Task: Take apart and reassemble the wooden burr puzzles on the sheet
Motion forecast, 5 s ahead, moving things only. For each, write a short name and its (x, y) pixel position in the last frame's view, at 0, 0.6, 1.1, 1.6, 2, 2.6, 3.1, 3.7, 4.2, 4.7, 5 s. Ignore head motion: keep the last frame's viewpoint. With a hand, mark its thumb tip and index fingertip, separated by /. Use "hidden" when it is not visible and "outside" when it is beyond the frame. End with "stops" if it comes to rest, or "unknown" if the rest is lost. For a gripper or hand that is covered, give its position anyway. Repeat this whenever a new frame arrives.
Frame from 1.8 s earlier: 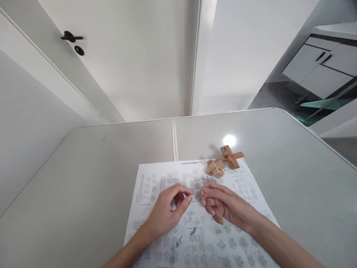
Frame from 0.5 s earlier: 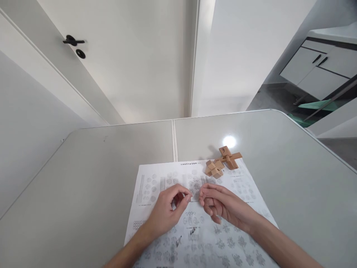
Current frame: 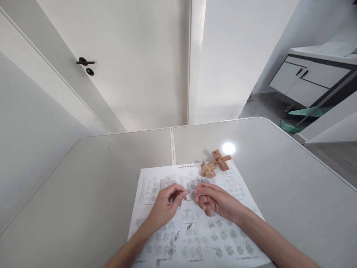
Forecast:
dark wooden slat with side notch: (223, 165) (223, 165) (223, 165) (223, 165) (218, 164) (219, 163) (218, 163) (225, 161) (210, 189) (198, 191) (194, 189)
dark wooden slat with slot: (226, 159) (226, 159) (226, 159) (226, 159) (222, 157) (223, 157) (223, 157) (231, 158) (215, 181) (204, 184) (199, 181)
dark wooden slat marked 1: (216, 154) (216, 154) (216, 154) (216, 154) (212, 153) (213, 154) (213, 153) (224, 151) (208, 180) (196, 185) (192, 183)
left hand: (186, 192)/(186, 200) (184, 197)/(183, 204) (152, 175)/(150, 185) (150, 171)/(147, 179) (152, 171)/(150, 177) (155, 170)/(152, 176) (155, 170)/(152, 176) (155, 170)/(153, 176) (184, 192)/(189, 183) (192, 187)/(205, 178) (187, 185)/(199, 172)
right hand: (198, 188)/(199, 196) (200, 187)/(200, 194) (207, 181)/(211, 193) (215, 173)/(222, 185) (220, 166)/(223, 178) (222, 164)/(219, 171) (222, 164)/(220, 171) (226, 167)/(228, 176) (215, 195)/(219, 207) (204, 202)/(207, 216) (198, 195)/(201, 207)

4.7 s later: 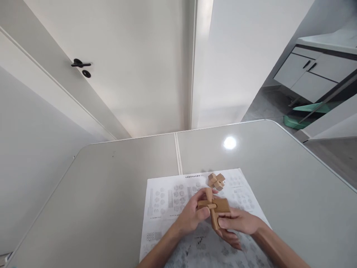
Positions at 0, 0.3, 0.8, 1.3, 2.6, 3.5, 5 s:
dark wooden slat with side notch: (213, 211) (208, 208) (210, 210) (212, 212) (212, 206) (202, 211) (214, 212)
dark wooden slat with slot: (219, 205) (213, 201) (215, 201) (217, 203) (193, 182) (190, 179) (206, 195)
dark wooden slat marked 1: (211, 206) (206, 202) (206, 207) (207, 212) (187, 187) (183, 183) (209, 206)
left hand: (209, 212)/(218, 195) (203, 208)/(211, 188) (206, 216)/(213, 190) (207, 231)/(213, 192) (180, 184)/(195, 176) (177, 181)/(190, 174) (220, 226)/(208, 185)
right hand: (219, 222)/(222, 235) (212, 213)/(215, 223) (214, 212)/(220, 224) (215, 212)/(222, 221) (217, 213)/(226, 219) (212, 215)/(222, 221) (217, 198)/(216, 196)

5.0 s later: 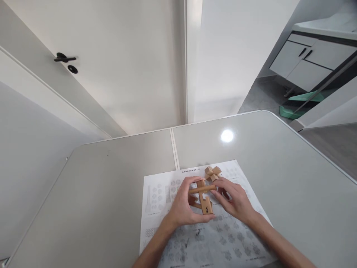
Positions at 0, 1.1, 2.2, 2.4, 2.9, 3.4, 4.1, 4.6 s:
dark wooden slat with slot: (202, 189) (212, 187) (214, 184) (214, 185) (210, 182) (205, 188) (196, 194) (197, 193)
dark wooden slat marked 1: (205, 200) (205, 208) (203, 211) (204, 211) (199, 210) (197, 201) (204, 220) (207, 218)
left hand: (215, 219)/(204, 180) (207, 200)/(218, 191) (206, 202)/(218, 190) (205, 201)/(217, 189) (202, 200)/(211, 196) (205, 203)/(199, 188) (201, 214)/(205, 207) (198, 215)/(205, 212)
right hand: (213, 191)/(212, 190) (217, 190)/(215, 191) (217, 189)/(214, 190) (216, 189)/(213, 189) (215, 186)/(215, 190) (211, 190)/(216, 196) (207, 193)/(214, 201) (208, 196)/(214, 201)

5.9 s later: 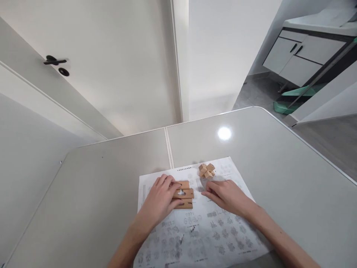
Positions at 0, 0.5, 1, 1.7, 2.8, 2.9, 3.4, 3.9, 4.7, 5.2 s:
dark wooden slat with side notch: (184, 194) (151, 182) (154, 180) (148, 183) stops
dark wooden slat with slot: (182, 185) (149, 175) (149, 174) (144, 178) stops
dark wooden slat marked 1: (184, 204) (154, 189) (152, 187) (149, 192) stops
light wooden notched block: (207, 171) (207, 171) (207, 171) (203, 174) (192, 193) (193, 194) (196, 195) (194, 194) (196, 196) (194, 198)
light wooden notched block with number: hidden hidden hidden hidden (186, 189) (187, 190) (194, 190) (192, 188) (194, 191) (192, 189)
left hand: (182, 200)/(181, 190) (152, 186)/(149, 180) (157, 188)/(158, 182) (184, 194)/(185, 191) (193, 206)/(193, 180) (195, 209)/(194, 182) (203, 210)/(191, 183) stops
right hand: (203, 191)/(213, 196) (204, 189)/(214, 196) (208, 183)/(210, 185) (211, 181)/(208, 178) (199, 199)/(198, 209) (201, 200)/(198, 210) (197, 197)/(201, 198) (197, 201)/(192, 185) (198, 195)/(194, 195) (200, 207)/(190, 190)

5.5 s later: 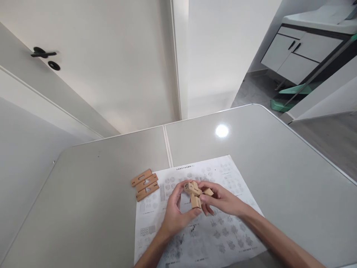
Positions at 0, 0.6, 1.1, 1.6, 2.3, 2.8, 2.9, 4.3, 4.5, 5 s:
light wooden notched block: (194, 199) (190, 190) (162, 206) (148, 218) stops
light wooden notched block with number: (193, 189) (199, 190) (180, 197) (154, 209) stops
light wooden notched block: (208, 193) (212, 204) (197, 209) hidden hidden (163, 208) (168, 210) stops
left hand: (202, 211)/(192, 182) (196, 199)/(186, 178) (165, 213)/(155, 197) (150, 226)/(138, 212) (143, 249)/(129, 233) (141, 253)/(131, 237) (140, 253)/(129, 237) (141, 255)/(134, 239) (144, 256)/(136, 239) (147, 257)/(143, 239)
right hand: (200, 197)/(195, 196) (207, 192)/(205, 205) (183, 201)/(191, 211) (157, 218)/(166, 215) (161, 222)/(164, 206) (168, 219)/(166, 200) (180, 217)/(176, 201) (241, 234)/(239, 228) stops

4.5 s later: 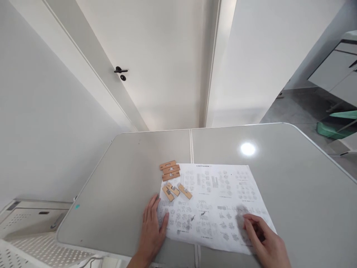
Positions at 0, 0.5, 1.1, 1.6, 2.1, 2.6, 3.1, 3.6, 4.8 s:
left hand: (164, 213)/(160, 200) (166, 215)/(165, 202) (166, 214)/(166, 202) (167, 215)/(166, 203) (156, 241)/(170, 228) (153, 248)/(172, 234) (152, 247)/(172, 235) (152, 246)/(173, 235) (152, 249)/(171, 238)
right hand: (245, 223)/(244, 221) (245, 224)/(245, 222) (246, 221)/(246, 220) (246, 221)/(245, 219) (245, 220)/(244, 219) (239, 226)/(236, 214) (234, 224)/(231, 210) (232, 226)/(227, 210) (173, 178)/(168, 171)

